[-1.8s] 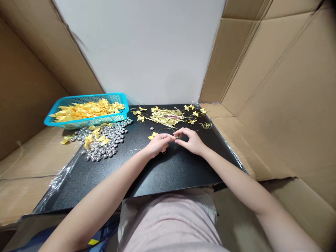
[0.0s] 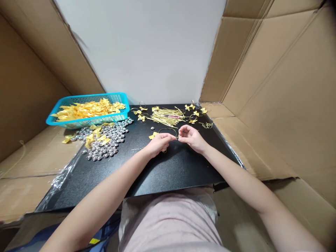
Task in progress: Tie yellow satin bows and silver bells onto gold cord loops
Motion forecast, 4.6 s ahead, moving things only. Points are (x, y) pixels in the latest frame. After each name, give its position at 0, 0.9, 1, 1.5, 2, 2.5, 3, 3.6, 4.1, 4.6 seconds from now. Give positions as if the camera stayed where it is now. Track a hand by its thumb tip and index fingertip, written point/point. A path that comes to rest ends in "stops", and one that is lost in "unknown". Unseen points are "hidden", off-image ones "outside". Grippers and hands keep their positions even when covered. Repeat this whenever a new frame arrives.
left hand: (176, 138)/(174, 140) (176, 138)/(174, 140) (176, 138)/(174, 140) (176, 139)/(174, 140) (176, 139)/(175, 141) (176, 140)/(174, 142) (173, 134)/(177, 130) (179, 137)/(175, 142) (181, 139)/(176, 144) (180, 139)/(173, 144)
right hand: (178, 140)/(181, 132) (178, 142)/(179, 132) (176, 144)/(177, 135) (179, 136)/(181, 136) (183, 134)/(186, 131) (185, 132)/(188, 131) (183, 133)/(188, 130) (182, 137)/(185, 130) (181, 139)/(180, 141) (181, 139)/(179, 139)

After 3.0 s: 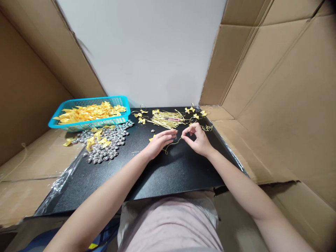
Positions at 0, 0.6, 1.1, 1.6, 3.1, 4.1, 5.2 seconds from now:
long gold cord: (174, 143) (179, 141) (179, 142) (178, 141) (165, 151) (162, 156) (173, 139)
pink thread snips: (173, 120) (173, 120) (173, 120) (173, 120) (173, 120) (172, 117) (180, 140)
left hand: (174, 137)/(177, 132) (179, 140)/(176, 145) (182, 142)/(176, 147) (180, 142)/(173, 147) (174, 134)/(172, 139) (175, 136)/(175, 141) (178, 136)/(178, 141)
right hand: (183, 136)/(189, 133) (183, 140)/(185, 132) (181, 141)/(181, 144) (181, 142)/(179, 142) (210, 116)/(201, 122) (167, 118)/(169, 114) (182, 137)/(181, 147)

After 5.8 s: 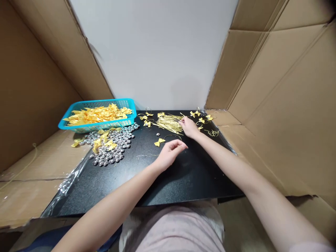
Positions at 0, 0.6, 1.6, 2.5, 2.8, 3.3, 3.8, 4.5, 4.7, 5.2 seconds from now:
long gold cord: (185, 148) (176, 170) (176, 170) (177, 171) (173, 170) (160, 138) (149, 148) (174, 146) (202, 140) (191, 143)
left hand: (188, 144)/(187, 150) (157, 154)/(159, 151) (142, 150)/(139, 151) (149, 149)/(149, 146) (159, 146)/(157, 144) (139, 107)/(140, 113) (132, 103)/(131, 109) (165, 128)/(164, 125) (159, 142)/(155, 142) (161, 140)/(157, 140)
right hand: (178, 122)/(180, 122) (173, 120)/(175, 117) (146, 152)/(148, 152) (157, 148)/(158, 152) (159, 145)/(159, 148) (166, 140)/(171, 149) (200, 154)/(203, 155) (186, 108)/(188, 108) (259, 63)/(268, 67) (179, 123)/(181, 124)

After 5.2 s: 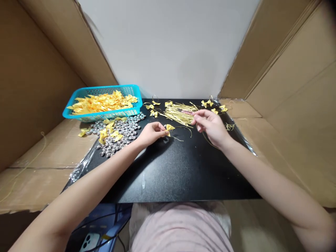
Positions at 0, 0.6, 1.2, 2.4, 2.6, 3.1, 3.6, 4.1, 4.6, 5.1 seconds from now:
yellow satin bow: (169, 130) (179, 125) (179, 128) (178, 131) (178, 129) (180, 129) (180, 128) (180, 129) (181, 131) (181, 132)
long gold cord: (207, 141) (223, 142) (196, 140) (194, 127) (192, 136) (201, 137) (210, 138) (198, 135) (196, 136) (196, 139)
left hand: (169, 133)/(165, 132) (179, 128)/(181, 121) (179, 129)/(180, 122) (174, 132)/(176, 131) (174, 133)/(177, 129) (178, 130)/(176, 134) (176, 129)/(176, 128) (175, 132)/(176, 132) stops
right hand: (192, 115)/(194, 116) (185, 127)/(185, 127) (185, 123)/(186, 124) (188, 118)/(189, 119) (179, 128)/(179, 127) (182, 124)/(183, 123) (197, 113)/(197, 114) (184, 125)/(184, 124) (182, 125)/(185, 125) (182, 128)/(182, 129)

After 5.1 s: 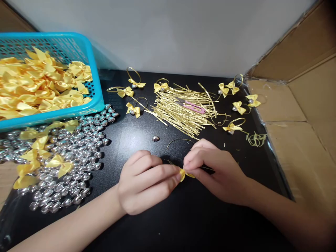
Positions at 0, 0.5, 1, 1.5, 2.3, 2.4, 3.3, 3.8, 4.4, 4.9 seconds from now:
yellow satin bow: (185, 174) (186, 173) (182, 176) (186, 172) (179, 164) (179, 166) (176, 163) (180, 165) (172, 157) (170, 160)
long gold cord: (207, 168) (220, 165) (209, 168) (207, 164) (226, 204) (224, 214) (234, 199) (233, 196) (241, 204) (233, 204)
left hand: (178, 175)/(177, 177) (175, 179)/(176, 187) (176, 181)/(175, 188) (176, 179)/(176, 188) (176, 163)/(183, 162) (180, 169)/(184, 162) (178, 171)/(175, 152) (177, 170)/(179, 157) (178, 171)/(177, 147) (176, 166)/(176, 163)
right hand: (188, 167)/(189, 177) (206, 134)/(208, 136) (187, 176)/(192, 179) (192, 149)/(197, 152) (196, 178)/(204, 168) (195, 187)/(202, 174) (180, 175)/(182, 176) (178, 169)/(182, 170) (188, 165)/(188, 161) (180, 184)/(179, 177)

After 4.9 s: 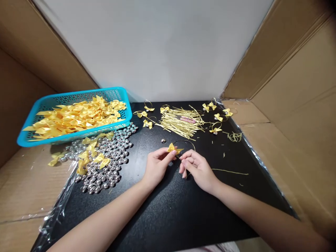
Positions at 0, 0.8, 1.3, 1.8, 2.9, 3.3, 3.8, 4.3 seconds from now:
yellow satin bow: (174, 149) (179, 153) stops
left hand: (178, 151)/(178, 153) (179, 154)/(174, 155) (179, 156)/(174, 157) (178, 157)/(175, 159) stops
right hand: (181, 160)/(181, 161) (179, 161)/(182, 167) (180, 162)/(184, 167) (180, 162)/(184, 168) (180, 163)/(182, 166) stops

